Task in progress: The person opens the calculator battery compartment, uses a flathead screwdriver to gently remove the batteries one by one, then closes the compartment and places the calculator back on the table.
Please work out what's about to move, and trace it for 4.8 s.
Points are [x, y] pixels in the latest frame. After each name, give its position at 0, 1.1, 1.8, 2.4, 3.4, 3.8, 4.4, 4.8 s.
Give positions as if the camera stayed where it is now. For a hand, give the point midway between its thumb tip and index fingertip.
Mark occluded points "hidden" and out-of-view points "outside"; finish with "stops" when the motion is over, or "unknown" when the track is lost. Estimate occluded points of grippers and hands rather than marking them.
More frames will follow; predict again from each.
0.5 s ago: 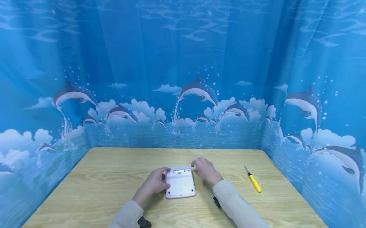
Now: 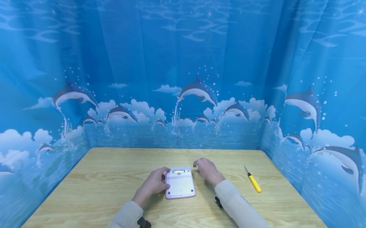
small white battery cover: [196, 167] [200, 166] [201, 166] [204, 166] [208, 165] stops
right hand: [197, 169] [200, 167] [202, 167] [204, 168] [207, 167] stops

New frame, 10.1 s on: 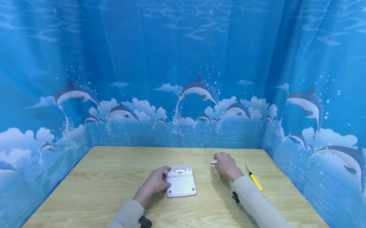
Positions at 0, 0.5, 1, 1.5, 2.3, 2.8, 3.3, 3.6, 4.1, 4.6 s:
right hand: [215, 164] [219, 165] [228, 165] [231, 165] [238, 167] [247, 171] [252, 175] stops

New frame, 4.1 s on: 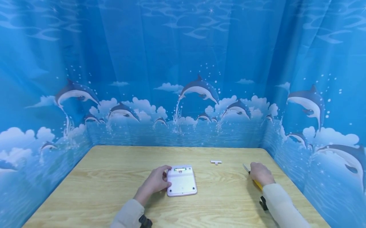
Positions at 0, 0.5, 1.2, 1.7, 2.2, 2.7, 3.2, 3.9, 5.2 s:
yellow-handled screwdriver: [254, 179] [253, 178] [246, 174] [242, 174] [239, 174] [235, 173] [232, 173] [229, 172] [217, 170]
right hand: [254, 174] [253, 174] [245, 174] [241, 175] [239, 176] [235, 176] [231, 176] [227, 176] [215, 173]

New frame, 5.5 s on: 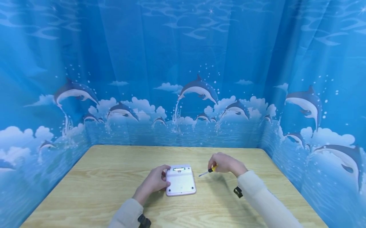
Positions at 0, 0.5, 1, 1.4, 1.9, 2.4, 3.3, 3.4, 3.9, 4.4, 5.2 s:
yellow-handled screwdriver: [214, 168] [210, 169] [205, 167] [203, 167] [201, 164] [199, 162] [195, 159] [195, 159] [191, 160] [189, 162] [188, 163]
right hand: [212, 171] [208, 171] [203, 170] [201, 169] [198, 167] [196, 163] [194, 161] [193, 161] [192, 159] [189, 158] [187, 159]

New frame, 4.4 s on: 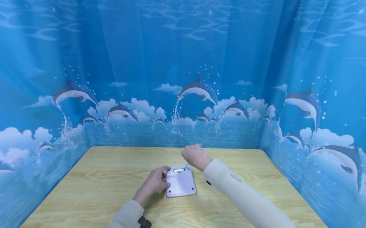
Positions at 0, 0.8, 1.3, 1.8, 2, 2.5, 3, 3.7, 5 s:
yellow-handled screwdriver: [189, 163] [187, 164] [192, 161] [198, 162] [199, 162] [193, 161] [188, 164] [196, 161] [199, 165]
right hand: [188, 159] [187, 160] [191, 161] [196, 164] [196, 164] [193, 161] [187, 160] [194, 163] [196, 167]

